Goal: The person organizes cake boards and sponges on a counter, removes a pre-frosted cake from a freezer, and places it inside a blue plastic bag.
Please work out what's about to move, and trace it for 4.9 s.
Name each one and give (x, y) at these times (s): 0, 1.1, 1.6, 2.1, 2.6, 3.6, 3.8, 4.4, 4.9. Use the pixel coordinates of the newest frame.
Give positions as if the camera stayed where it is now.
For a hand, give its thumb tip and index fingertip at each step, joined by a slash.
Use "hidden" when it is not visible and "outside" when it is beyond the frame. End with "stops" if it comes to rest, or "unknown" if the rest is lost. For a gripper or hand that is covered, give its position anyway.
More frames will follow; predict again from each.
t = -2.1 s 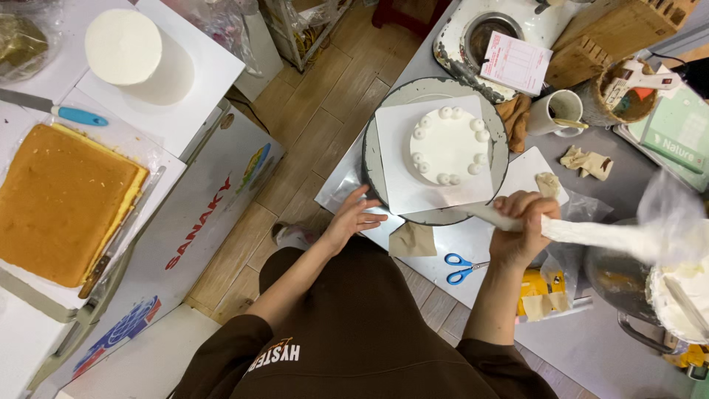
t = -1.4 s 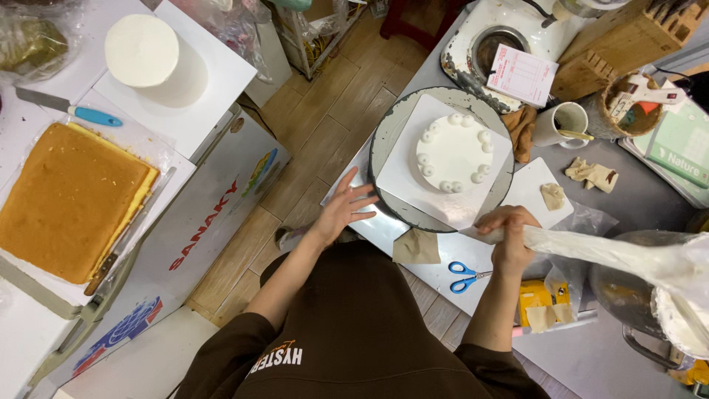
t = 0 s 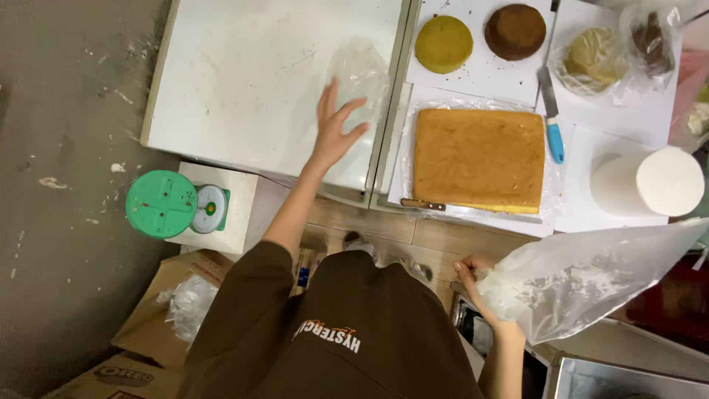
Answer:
piping bag with white cream: (543, 286) (416, 201) (435, 229) outside outside outside outside stops
crumpled clear plastic bag: (359, 75) (111, 203) hidden hidden hidden hidden hidden hidden hidden
brown paper napkin: outside outside outside outside outside outside outside (540, 391) (540, 391)
left hand: (367, 126)/(363, 98) (199, 186)/(150, 177) (390, 181)/(377, 136) (593, 357)/(618, 322) outside/(695, 357) outside outside outside outside
right hand: (456, 265)/(461, 272) (420, 224)/(426, 219) (489, 268)/(493, 262) outside outside outside outside outside outside

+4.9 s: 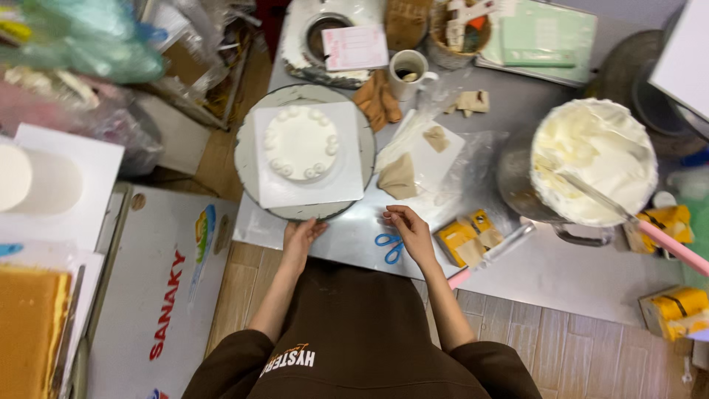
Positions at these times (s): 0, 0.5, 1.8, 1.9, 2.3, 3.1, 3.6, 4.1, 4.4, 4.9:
round chipped cake turntable: (306, 153) (322, 162) (203, 209) (203, 209) (194, 211) (263, 183) (341, 130) stops
white frosted cake on square board: (302, 145) (321, 155) (205, 201) (205, 201) (181, 208) (237, 186) (121, 188) stops
blue-handled scissors: (393, 244) (393, 244) (287, 294) (276, 295) (266, 289) (470, 229) stops
left hand: (312, 217)/(313, 213) (263, 197)/(265, 193) (203, 293)/(212, 288) (192, 302)/(201, 296) (165, 267)/(178, 267) (228, 235)/(219, 214) (258, 260)/(284, 261) (301, 303)/(321, 255) (307, 259)/(314, 233) (291, 200)/(281, 190)
right hand: (393, 216)/(389, 208) (368, 238)/(364, 232) (327, 287)/(337, 285) (317, 286)/(328, 287) (309, 284)/(322, 275) (296, 244)/(299, 234) (263, 252)/(285, 224) (325, 242)/(294, 217) (348, 239)/(315, 211) (398, 164)/(390, 157)

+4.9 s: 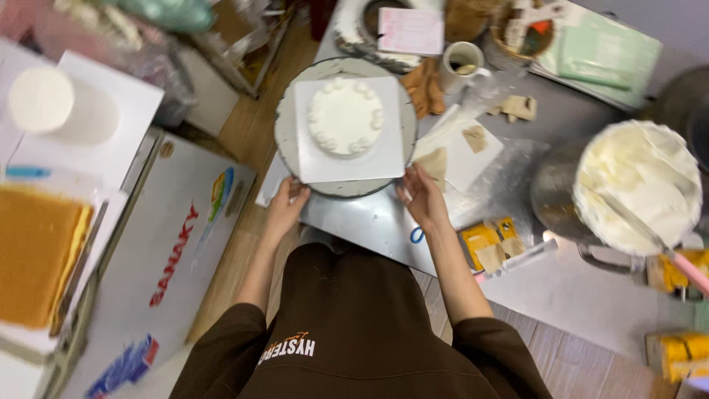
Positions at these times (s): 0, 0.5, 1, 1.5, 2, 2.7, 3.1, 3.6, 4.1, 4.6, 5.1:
white frosted cake on square board: (346, 117) (369, 119) (366, 115) (361, 123) (391, 123) (383, 117) (387, 121) (390, 140) (394, 140) (398, 143) (394, 151)
left hand: (310, 191)/(300, 180) (333, 171)/(329, 169) (329, 174)/(331, 174) (351, 205)/(361, 208) (346, 164)/(336, 159) (345, 171)/(341, 166) (347, 171)/(339, 165) (348, 188)/(349, 187) (362, 193)/(372, 205) (367, 197)/(379, 209) (363, 206)/(374, 213)
right hand: (421, 171)/(413, 163) (421, 154)/(424, 143) (419, 177)/(425, 162) (492, 220)/(481, 213) (437, 183)/(443, 170) (440, 177)/(429, 180) (432, 170)/(432, 187) (431, 193)/(431, 210) (443, 180)/(433, 188) (451, 179)/(438, 182) (450, 187)/(435, 183)

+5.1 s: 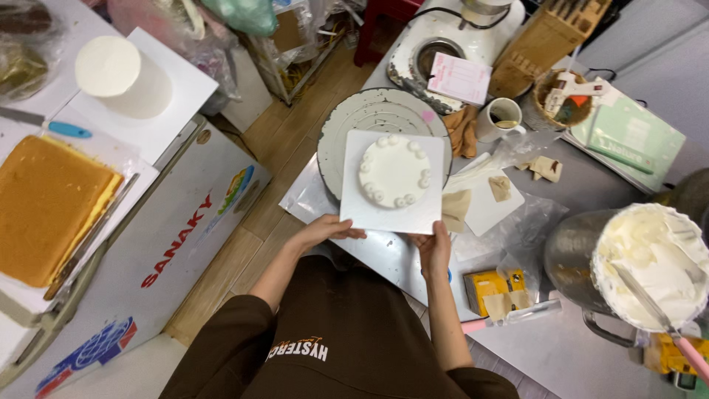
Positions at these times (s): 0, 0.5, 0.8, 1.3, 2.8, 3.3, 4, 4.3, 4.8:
white frosted cake on square board: (394, 174) (386, 189) (398, 200) (465, 200) (568, 379) (552, 344) stops
long wooden-handled serrated knife: (92, 235) (92, 235) (92, 235) (92, 235) (92, 235) (92, 235) (92, 235) (92, 235) (61, 275)
left hand: (352, 219)/(362, 230) (346, 239)/(352, 220) (350, 247)/(358, 226) (359, 204)/(384, 204) (359, 230)/(371, 212) (357, 252)/(367, 227) (72, 327)/(71, 312) (22, 347)/(24, 337) (1, 334)/outside
right hand: (441, 223)/(428, 216) (430, 233)/(422, 218) (437, 246)/(423, 231) (496, 268)/(481, 243) outside (413, 312)/(405, 308) (153, 253)/(154, 249) (113, 249)/(116, 250) (166, 248)/(166, 249)

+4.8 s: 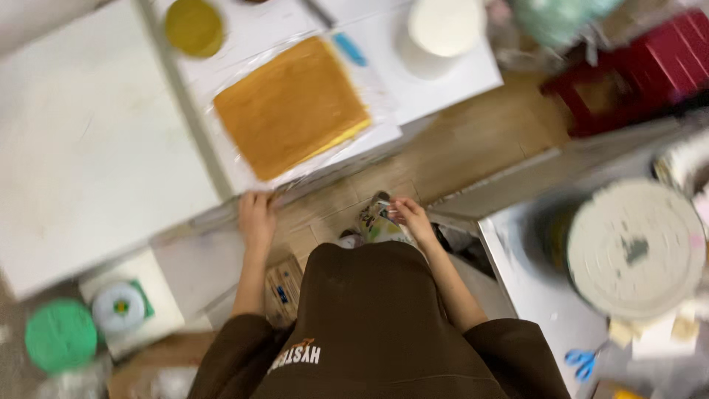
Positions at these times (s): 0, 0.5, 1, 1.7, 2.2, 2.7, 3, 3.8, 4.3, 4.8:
long wooden-handled serrated knife: (310, 172) (453, 212) (537, 222) (540, 272) (672, 352) outside outside hidden hidden hidden
rectangular sponge cake on white board: (291, 107) (291, 107) (291, 107) (291, 107) (291, 107) (291, 107) (291, 107) (291, 107) (291, 107) (277, 149)
left hand: (273, 200)/(269, 192) (419, 270)/(419, 261) (578, 303)/(581, 291) (573, 207)/(576, 212) (568, 222)/(575, 197) (581, 234)/(586, 216) (594, 246)/(596, 229) (467, 213)/(461, 193) (272, 242)/(274, 233) (308, 197)/(307, 186)
right hand: (399, 203)/(391, 201) (426, 244)/(407, 239) (595, 312)/(562, 315) (577, 338)/(561, 349) (635, 369)/(609, 354) (647, 336)/(661, 347) (637, 320)/(657, 322) (504, 233)/(494, 230) (400, 152)/(403, 144) (369, 180)/(365, 179)

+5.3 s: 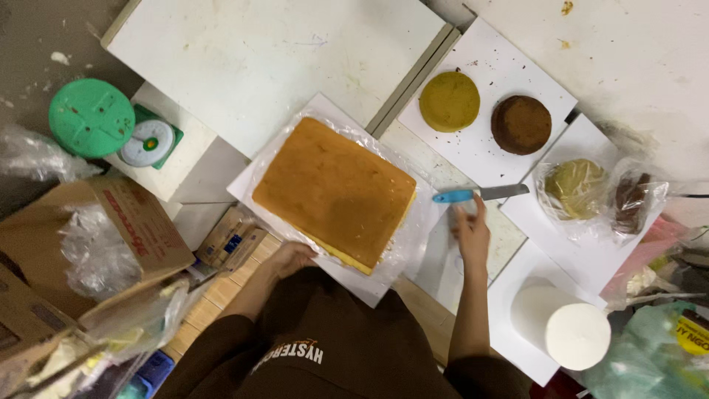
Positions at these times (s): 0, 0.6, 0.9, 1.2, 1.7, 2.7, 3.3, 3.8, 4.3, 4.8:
rectangular sponge cake on white board: (335, 194) (244, 20) outside outside outside (225, 7) stops
blue-handled knife: (477, 194) (454, 201) (458, 201) (454, 192) (471, 166) (478, 131) (410, 148) (312, 82) (289, 76) (289, 76)
white board with green and brown round sponges: (487, 109) (487, 109) (487, 109) (487, 109) (487, 109) (495, 110) (425, 131) (344, 72) (332, 81) (343, 73)
left hand: (313, 253)/(323, 252) (208, 65)/(192, 48) (239, 35)/(235, 19) (306, 130)/(323, 119) (236, 127)/(254, 127) (422, 129)/(420, 114) (344, 138)/(343, 127) (238, 122)/(235, 110) (252, 115)/(257, 107) (269, 95)/(268, 102)
right hand: (457, 209)/(471, 200) (420, 205)/(442, 198) (417, 198)/(440, 193) (423, 195)/(438, 190) (450, 175)/(467, 176) (496, 178)/(522, 172) (463, 184)/(474, 180) (345, 148)/(367, 135) (346, 155)/(353, 150) (359, 142)/(365, 139)

